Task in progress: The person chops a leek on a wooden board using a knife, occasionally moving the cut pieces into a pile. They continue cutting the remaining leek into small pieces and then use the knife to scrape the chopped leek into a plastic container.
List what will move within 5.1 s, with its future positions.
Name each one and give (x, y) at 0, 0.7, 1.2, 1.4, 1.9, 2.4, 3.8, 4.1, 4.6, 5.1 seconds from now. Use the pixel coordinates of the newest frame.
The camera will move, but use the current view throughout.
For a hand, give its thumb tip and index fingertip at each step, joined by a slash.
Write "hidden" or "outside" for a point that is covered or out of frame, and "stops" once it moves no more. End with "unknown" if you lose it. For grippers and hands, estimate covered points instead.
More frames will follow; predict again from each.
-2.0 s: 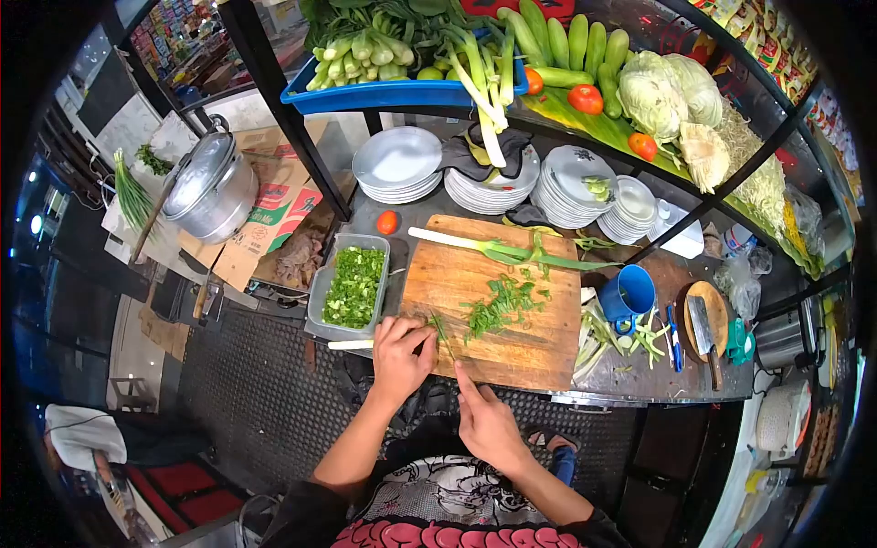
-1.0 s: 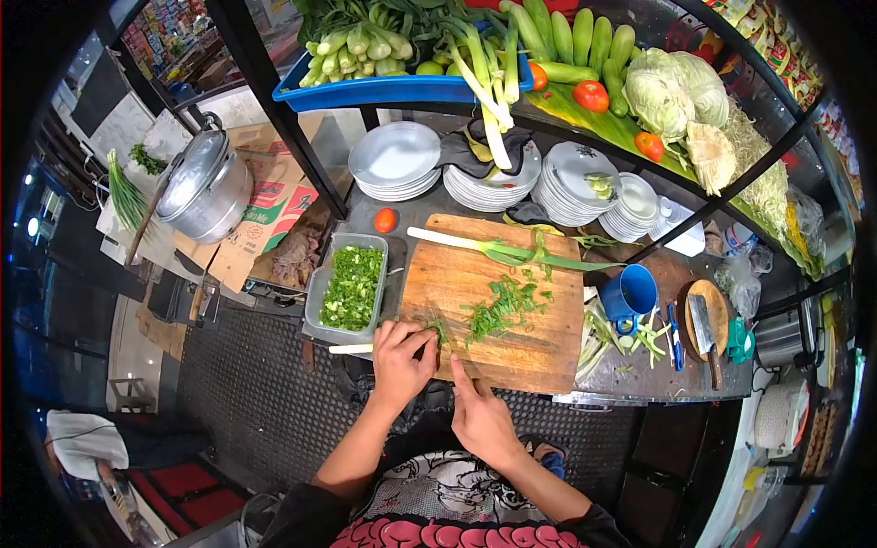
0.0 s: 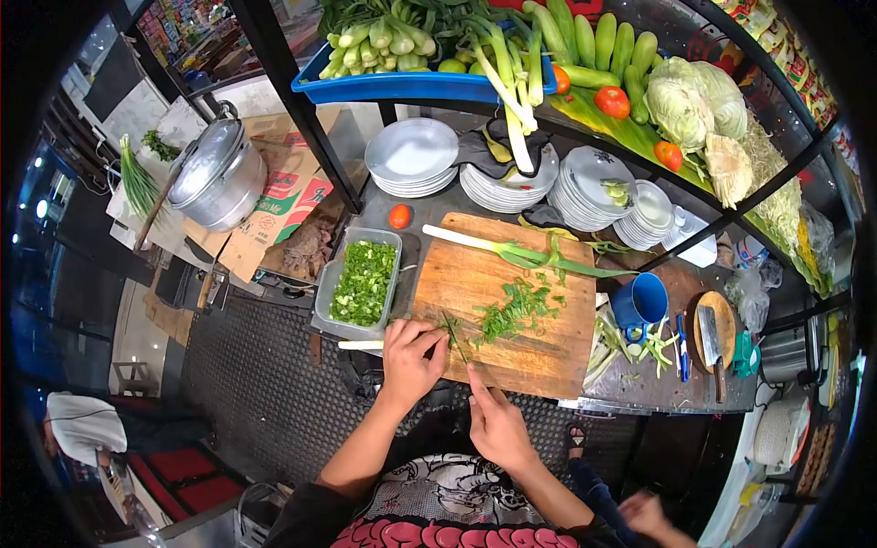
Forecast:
kitchen knife: (463, 352) (487, 382) (471, 374) (473, 364) (469, 363) (476, 366) (498, 393) (488, 379) (469, 346) (476, 342)
left hand: (443, 339)/(443, 333) (443, 338)/(443, 331) (436, 345)/(434, 335) (434, 346)/(434, 335) (438, 351)/(438, 341) (439, 351)/(439, 342) (435, 338)/(433, 328) (436, 341)/(434, 330) (428, 342)/(425, 331) (429, 341)/(425, 331)
right hand: (475, 405)/(471, 364) (499, 436)/(496, 399) (491, 423)/(488, 387) (488, 415)/(485, 377) (487, 409)/(480, 370) (496, 410)/(489, 372) (525, 432)/(522, 401) (510, 424)/(505, 391) (491, 392)/(484, 362) (508, 392)/(492, 361)

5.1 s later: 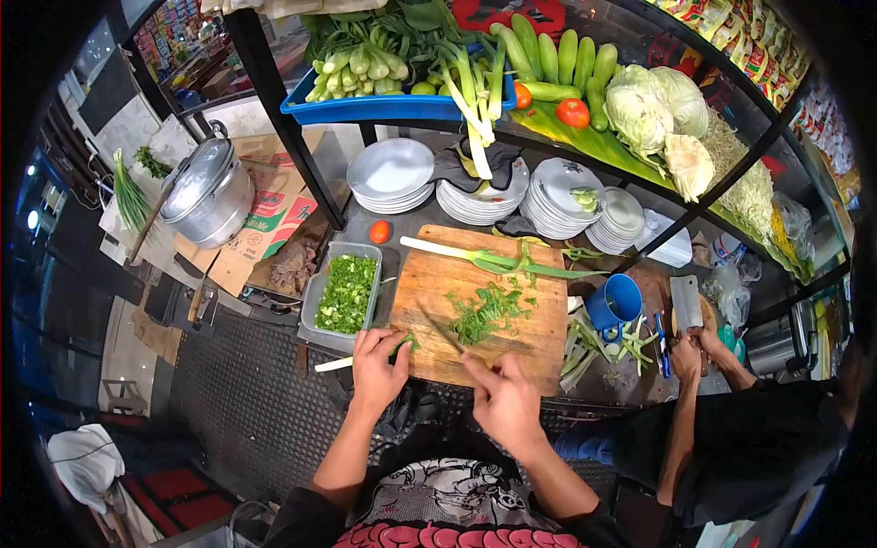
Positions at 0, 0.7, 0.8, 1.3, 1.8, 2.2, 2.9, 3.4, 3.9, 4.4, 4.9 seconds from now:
kitchen knife: (451, 341) (491, 335) (477, 352) (495, 327) (533, 334) (521, 307) (501, 332) (467, 348) (455, 341) (454, 335) (482, 366)
trimmed leek stalk: (358, 359) (360, 355) (360, 354) (360, 350) (363, 347) (365, 345) (376, 340) stops
pile of chopped leek greens: (486, 312) (496, 306) (491, 308) (493, 304) (493, 299) stops
right hand: (484, 388)/(467, 358) (515, 380)/(504, 351) (508, 383)/(502, 357) (525, 350)/(515, 331) (566, 349)/(557, 330) (552, 327)/(542, 308) (513, 365)/(515, 339) (482, 395)/(479, 356) (473, 397)/(467, 348) (474, 394)/(466, 347) (500, 420)/(494, 381)

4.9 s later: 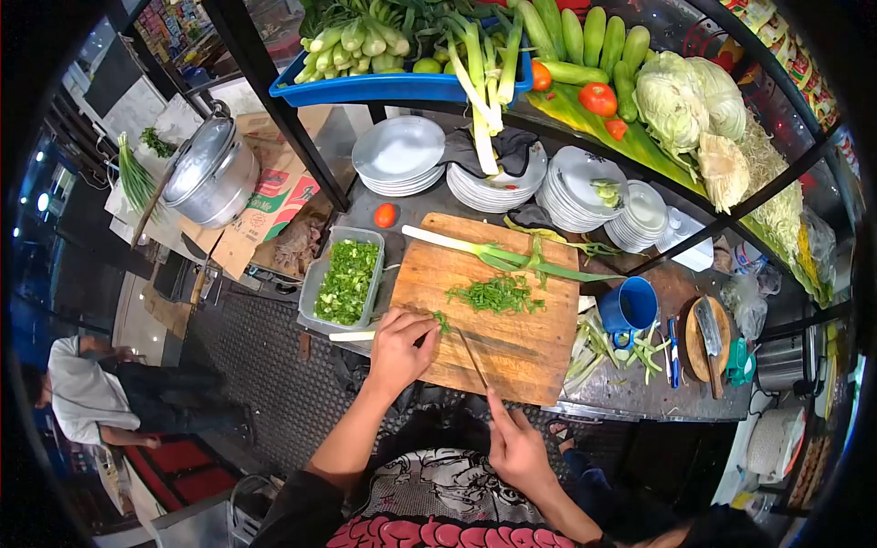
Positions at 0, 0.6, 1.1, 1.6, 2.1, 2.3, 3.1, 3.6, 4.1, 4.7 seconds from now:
kitchen knife: (480, 373) (454, 344) (469, 378) (451, 348) (450, 347) (447, 344) (459, 360) (448, 348) (462, 379) (446, 350)
right hand: (494, 430)/(491, 389) (469, 402)/(465, 358) (484, 436)/(480, 392) (462, 406)/(464, 361) (458, 404)/(461, 357) (457, 402)/(458, 355) (470, 416)/(470, 375) (456, 404)/(457, 358) (476, 435)/(471, 392) (455, 406)/(456, 359)

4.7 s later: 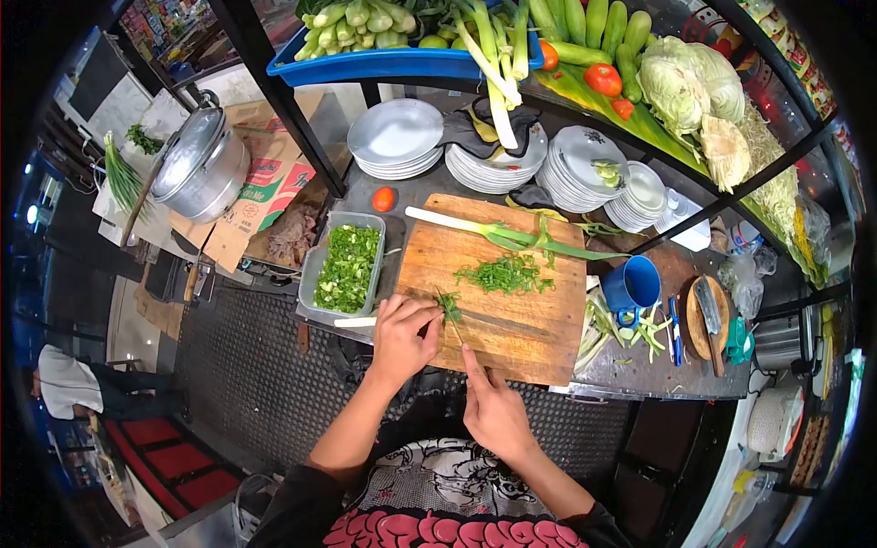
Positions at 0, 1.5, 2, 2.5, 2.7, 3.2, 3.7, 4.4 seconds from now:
kitchen knife: (458, 333) (468, 360) (457, 340) (461, 351) (478, 376) (453, 335) (474, 373) (448, 325)
right hand: (469, 391)/(469, 342) (482, 416)/(477, 372) (472, 399)/(471, 354) (474, 411)/(471, 365) (492, 432)/(490, 395) (464, 394)/(463, 345) (489, 429)/(487, 391) (459, 385)/(460, 334)

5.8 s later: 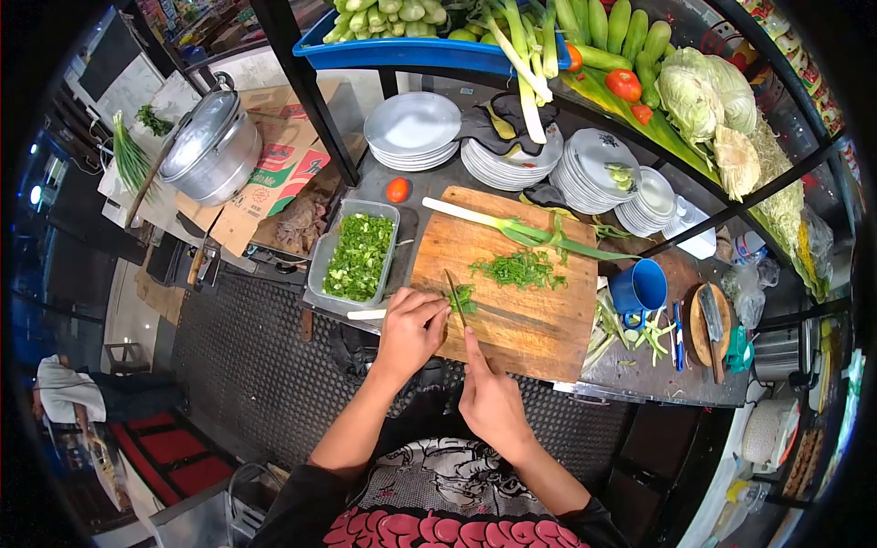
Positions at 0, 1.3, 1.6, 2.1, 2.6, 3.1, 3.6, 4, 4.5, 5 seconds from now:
kitchen knife: (460, 314) (461, 313) (457, 311) (476, 362) (456, 312) (453, 305) (475, 352) (454, 312) (471, 358) (453, 316)
right hand: (468, 379)/(475, 327) (467, 381)/(475, 329) (465, 377)/(471, 326) (482, 421)/(488, 378) (462, 378)/(469, 326) (462, 373)/(467, 320) (481, 418)/(486, 371) (460, 376)/(467, 326) (479, 419)/(482, 376) (460, 379)/(466, 330)

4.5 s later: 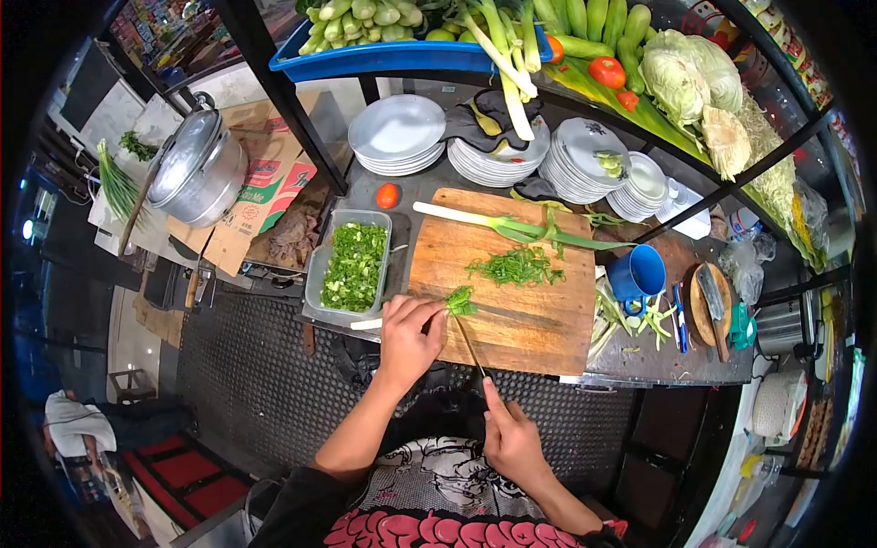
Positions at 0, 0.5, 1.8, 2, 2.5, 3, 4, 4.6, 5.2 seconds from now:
kitchen knife: (476, 360) (453, 320) (454, 327) (471, 358) (458, 326) (451, 316) (468, 339) (456, 334) (460, 347)
left hand: (441, 313)/(442, 305) (440, 313)/(441, 307) (439, 313)/(440, 308) (438, 313)/(439, 307) (437, 313)/(438, 306) (439, 314)/(440, 308) (436, 314)/(438, 308) (436, 313)/(436, 308) (429, 327)/(430, 322)
right hand: (488, 420)/(488, 377) (466, 382)/(468, 332) (466, 389)/(467, 338) (486, 418)/(483, 376) (470, 388)/(473, 338) (462, 385)/(466, 332) (480, 399)/(483, 350) (465, 397)/(467, 347) (479, 404)/(476, 361)

